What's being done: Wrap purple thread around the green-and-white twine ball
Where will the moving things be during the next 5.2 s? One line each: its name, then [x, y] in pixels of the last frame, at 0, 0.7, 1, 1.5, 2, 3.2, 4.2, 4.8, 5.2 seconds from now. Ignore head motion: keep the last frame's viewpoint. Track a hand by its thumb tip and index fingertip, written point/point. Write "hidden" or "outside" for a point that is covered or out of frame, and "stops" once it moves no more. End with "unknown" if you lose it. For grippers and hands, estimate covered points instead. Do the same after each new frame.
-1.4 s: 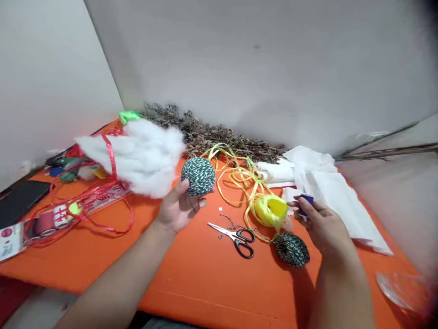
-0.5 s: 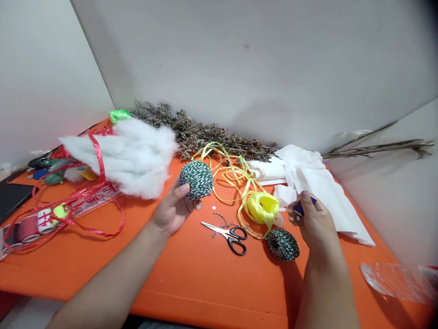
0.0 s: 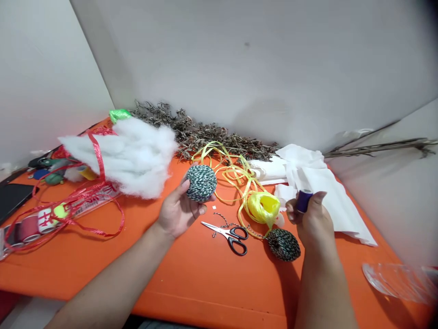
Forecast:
green-and-white twine ball: [201, 183] [198, 185] [200, 187] [197, 187] [203, 191] [208, 202] [213, 204] [219, 212] [229, 214]
purple thread spool: [303, 202] [287, 204] [284, 204] [278, 206] [275, 202] [261, 207] [248, 212] [242, 214] [242, 213]
left hand: [191, 181]/[199, 177] [192, 181]/[201, 177] [191, 182]/[205, 180] [188, 177]/[202, 180] [193, 183]/[207, 185] [203, 196]/[214, 194] [204, 190]/[215, 192] [213, 195]/[219, 198] [222, 202]/[225, 198]
right hand: [323, 190]/[294, 203] [290, 187]/[281, 201] [287, 188]/[278, 202] [274, 190]/[272, 204] [264, 193]/[265, 204] [248, 199]/[254, 210] [232, 207]/[245, 216] [233, 213]/[240, 218] [234, 214]/[234, 213]

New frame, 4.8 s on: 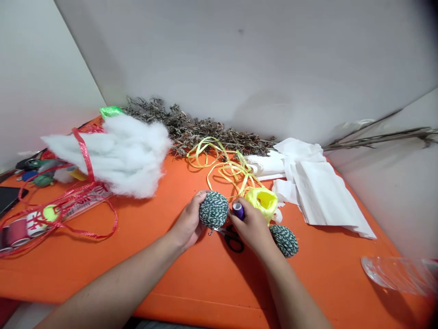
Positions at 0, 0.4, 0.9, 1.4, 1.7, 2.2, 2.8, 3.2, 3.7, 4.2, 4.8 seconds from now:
green-and-white twine ball: [214, 209] [224, 212] [219, 212] [213, 201] [212, 205] [208, 199] [212, 203] [216, 205] [219, 206] [219, 210] [218, 211]
purple thread spool: [238, 211] [238, 210] [235, 210] [253, 208] [247, 212] [248, 212] [241, 213] [243, 212] [247, 212] [247, 216] [250, 217]
left hand: [208, 193]/[214, 195] [217, 199]/[221, 195] [233, 227]/[216, 197] [206, 197]/[216, 193] [202, 199]/[216, 195] [198, 193]/[207, 191] [204, 193]/[212, 192] [209, 192]/[221, 196] [230, 226]/[219, 190] [229, 222]/[224, 195] [229, 225]/[221, 198]
right hand: [229, 210]/[237, 215] [231, 211]/[231, 210] [232, 215]/[232, 212] [233, 202]/[244, 211] [227, 207]/[238, 215] [229, 207]/[239, 215] [226, 208]/[231, 217] [229, 208]/[236, 219] [230, 207]/[239, 219] [234, 207]/[239, 220] [236, 207]/[242, 222]

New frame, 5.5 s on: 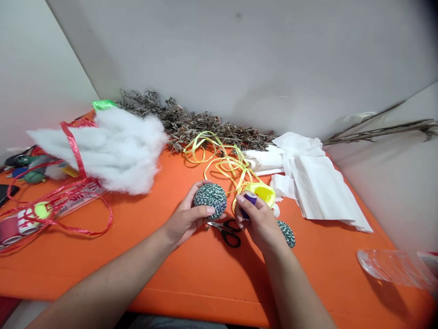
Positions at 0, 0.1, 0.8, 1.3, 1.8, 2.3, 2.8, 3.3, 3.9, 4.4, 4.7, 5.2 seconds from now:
purple thread spool: [248, 204] [248, 204] [241, 203] [239, 203] [240, 204] [241, 203] [240, 203] [238, 202] [235, 204] [238, 204] stops
left hand: [217, 209]/[210, 186] [215, 208]/[210, 185] [209, 201]/[212, 180] [214, 198]/[210, 188] [211, 196]/[217, 192] [210, 194]/[211, 188] [209, 192]/[209, 188] [204, 191]/[211, 190] [203, 188]/[211, 182] [209, 190]/[209, 185] [211, 193]/[209, 186] [210, 194]/[212, 188]
right hand: [236, 193]/[242, 206] [236, 193]/[241, 205] [228, 199]/[234, 207] [226, 198]/[234, 205] [225, 201]/[232, 207] [228, 199]/[232, 205] [228, 199]/[232, 205] [226, 201]/[230, 207] [222, 204]/[226, 208] [223, 203]/[228, 209] [226, 200]/[231, 207] [228, 200]/[231, 204]

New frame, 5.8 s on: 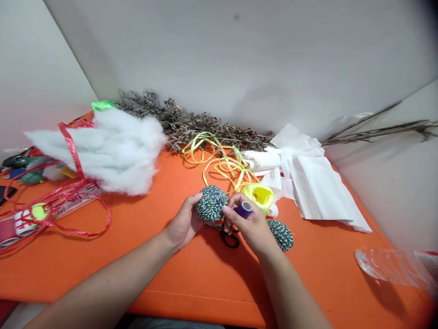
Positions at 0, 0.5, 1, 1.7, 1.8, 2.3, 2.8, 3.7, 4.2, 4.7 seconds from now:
green-and-white twine ball: [211, 204] [208, 201] [210, 204] [212, 204] [213, 204] [208, 198] [208, 197] [210, 201] [206, 196] [203, 191]
left hand: [205, 191]/[219, 196] [208, 198]/[213, 193] [207, 195]/[216, 196] [207, 192]/[216, 196] [207, 192]/[215, 194] [203, 190]/[207, 190] [201, 189]/[208, 189] [218, 204]/[214, 193] [208, 196]/[207, 187] [205, 192]/[203, 188]
right hand: [222, 206]/[229, 210] [226, 200]/[232, 209] [226, 202]/[232, 209] [224, 204]/[232, 219] [224, 204]/[232, 219] [226, 203]/[234, 218] [224, 203]/[232, 217] [224, 204]/[230, 215] [222, 210]/[231, 210] [225, 207]/[232, 203]

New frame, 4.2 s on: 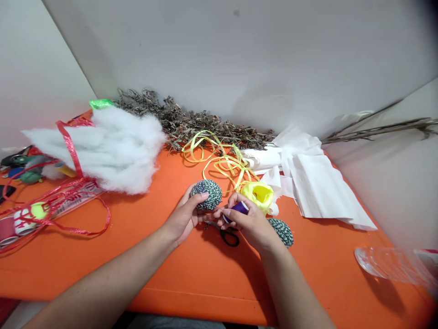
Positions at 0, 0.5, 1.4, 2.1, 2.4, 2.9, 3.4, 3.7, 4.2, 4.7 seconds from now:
purple thread spool: [236, 212] [237, 205] [232, 202] [234, 201] [234, 202] [233, 203] [233, 203] [236, 204] [235, 207] [234, 209]
left hand: [208, 194]/[207, 186] [205, 191]/[203, 187] [204, 189]/[206, 184] [206, 188]/[208, 181] [223, 208]/[208, 185] [222, 208]/[208, 186] [220, 208]/[211, 188] [217, 203]/[212, 189] [209, 196]/[212, 188] [202, 190]/[213, 191]
right hand: [222, 209]/[231, 209] [225, 206]/[232, 202] [224, 203]/[224, 190] [223, 203]/[227, 191] stops

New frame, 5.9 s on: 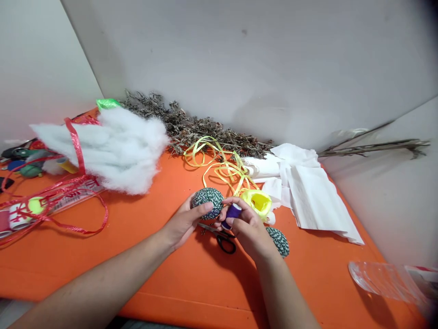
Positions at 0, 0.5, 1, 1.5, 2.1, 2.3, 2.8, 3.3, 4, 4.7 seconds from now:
purple thread spool: [231, 216] [233, 219] [235, 217] [235, 217] [235, 217] [234, 217] [238, 217] stops
left hand: [212, 200]/[216, 197] [202, 193]/[213, 197] [199, 193]/[209, 194] [199, 192]/[209, 193] [199, 192]/[211, 194] [202, 191]/[216, 197] [204, 191]/[215, 193] [220, 213]/[213, 193] [215, 205]/[214, 196] [212, 200]/[210, 193]
right hand: [225, 219]/[223, 204] [229, 222]/[227, 209] [230, 220]/[230, 208] [231, 219]/[232, 207] [231, 219]/[230, 207] [231, 219]/[230, 207] [232, 218]/[231, 207] [231, 223]/[229, 210] [236, 224]/[232, 208] [235, 223]/[232, 205]

